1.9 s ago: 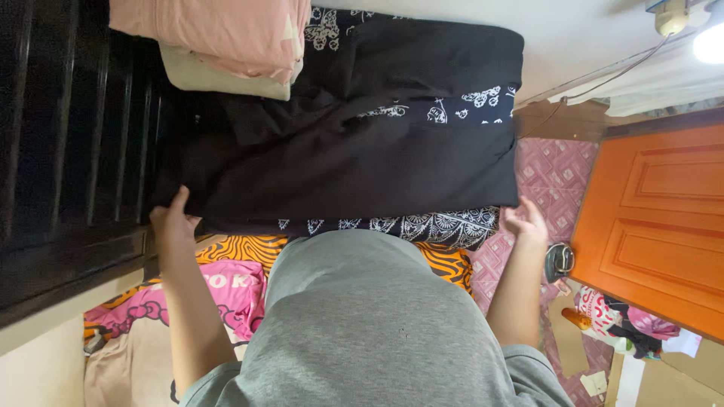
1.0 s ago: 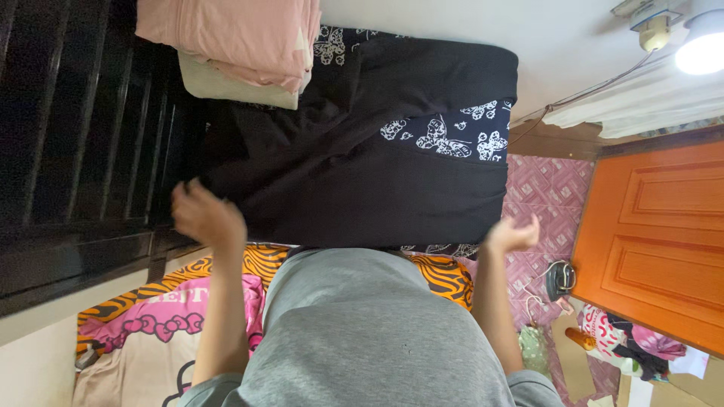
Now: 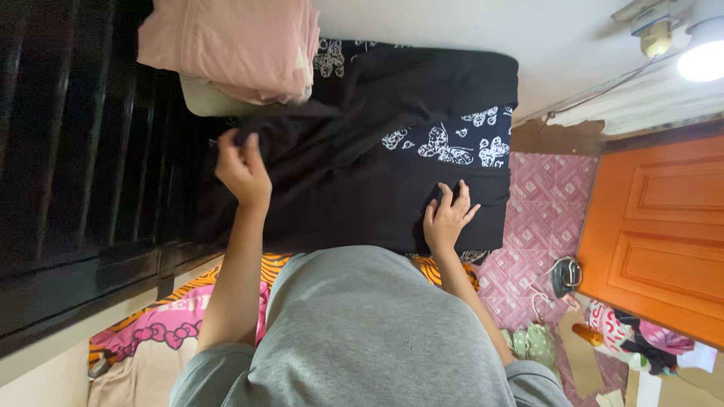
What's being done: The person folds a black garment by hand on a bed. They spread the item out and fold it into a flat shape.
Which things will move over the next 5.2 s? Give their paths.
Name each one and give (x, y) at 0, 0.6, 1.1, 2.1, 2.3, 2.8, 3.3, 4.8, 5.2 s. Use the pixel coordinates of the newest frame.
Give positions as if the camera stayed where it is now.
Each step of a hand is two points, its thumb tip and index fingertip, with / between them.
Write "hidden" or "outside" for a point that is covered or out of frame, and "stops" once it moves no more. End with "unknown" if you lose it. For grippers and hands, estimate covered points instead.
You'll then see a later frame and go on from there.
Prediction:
left hand: (252, 137)/(241, 134) (247, 164)/(187, 151) (237, 162)/(197, 146) (339, 198)/(341, 174) (322, 197)/(310, 162) (259, 189)/(238, 162) (261, 190)/(242, 161) (269, 186)/(253, 157) (321, 208)/(316, 172)
right hand: (433, 204)/(441, 186) (421, 182)/(431, 168) (354, 164)/(363, 152) (346, 200)/(344, 174) (391, 190)/(404, 160) (458, 180)/(486, 169) (341, 178)/(350, 147) (369, 172)/(385, 146) (370, 172)/(387, 146)

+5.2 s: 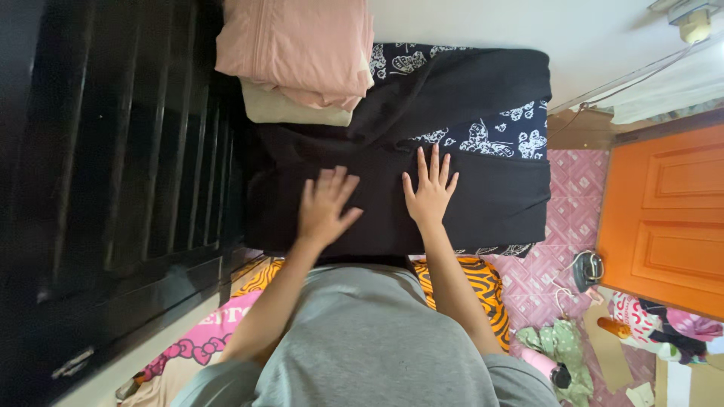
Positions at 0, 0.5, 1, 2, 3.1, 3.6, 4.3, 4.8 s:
left hand: (357, 213)/(352, 178) (300, 197)/(279, 169) (298, 198)/(278, 170) (292, 195)/(275, 170) (389, 204)/(388, 176) (406, 208)/(407, 183) (420, 203)/(417, 166) (364, 198)/(345, 164)
right hand: (404, 175)/(421, 149) (345, 225)/(338, 196) (514, 205)/(539, 189) (561, 221)/(551, 219) (539, 174)/(545, 170) (444, 190)/(451, 181) (532, 185)/(561, 179) (423, 190)/(433, 161)

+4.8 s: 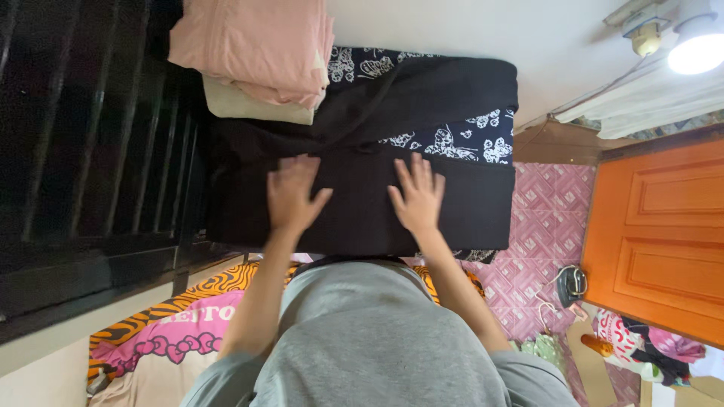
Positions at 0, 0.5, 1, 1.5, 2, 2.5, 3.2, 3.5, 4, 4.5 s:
left hand: (330, 194)/(313, 159) (260, 189)/(242, 165) (257, 191)/(244, 167) (322, 217)/(318, 188) (294, 205)/(279, 177) (293, 211)/(282, 183) (291, 213)/(281, 187) (288, 212)/(279, 187) (334, 189)/(333, 162) (278, 188)/(259, 166)
right hand: (390, 189)/(400, 160) (418, 181)/(443, 165) (310, 205)/(312, 172) (405, 183)/(424, 162) (343, 206)/(354, 179) (426, 202)/(445, 179) (334, 226)/(331, 196) (407, 180)/(428, 159) (335, 188)/(340, 160) (357, 179)/(366, 153)

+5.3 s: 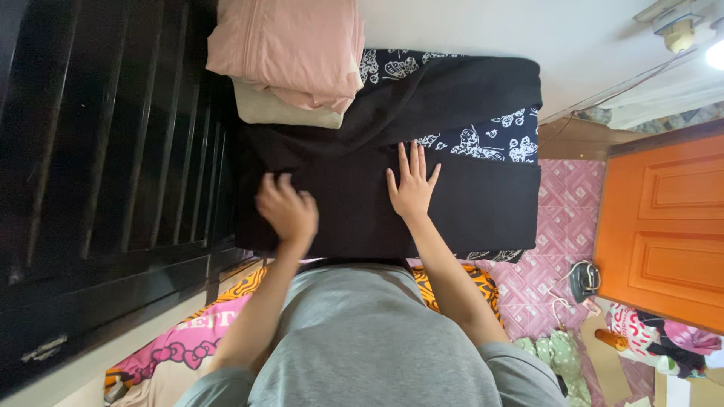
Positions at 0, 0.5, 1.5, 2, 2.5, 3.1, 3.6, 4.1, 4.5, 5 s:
left hand: (305, 193)/(292, 176) (309, 203)/(294, 174) (289, 210)/(272, 184) (333, 227)/(332, 196) (355, 201)/(352, 188) (380, 174)/(378, 146) (377, 173)/(378, 147) (374, 172)/(375, 146) stops
right hand: (389, 171)/(403, 144) (391, 170)/(404, 143) (460, 195)/(483, 177) (380, 221)/(385, 191) (495, 205)/(522, 192) (448, 189)/(467, 161) (418, 185)/(432, 154) (446, 185)/(465, 158) (490, 187)/(521, 167) (468, 198)/(485, 172)

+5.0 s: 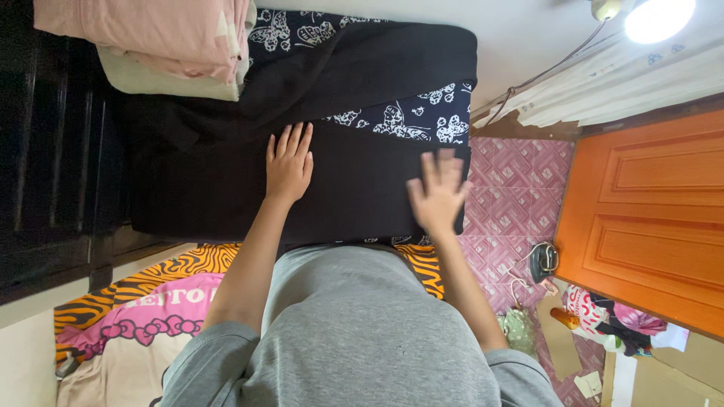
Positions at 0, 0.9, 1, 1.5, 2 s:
left hand: (310, 154)/(310, 126) (311, 156)/(311, 128) (311, 156)/(311, 128) (367, 209)/(367, 171) (227, 197)/(202, 168)
right hand: (411, 182)/(427, 154) (385, 172)/(399, 141) (417, 170)/(440, 144) (365, 203)/(374, 169) (468, 194)/(489, 184)

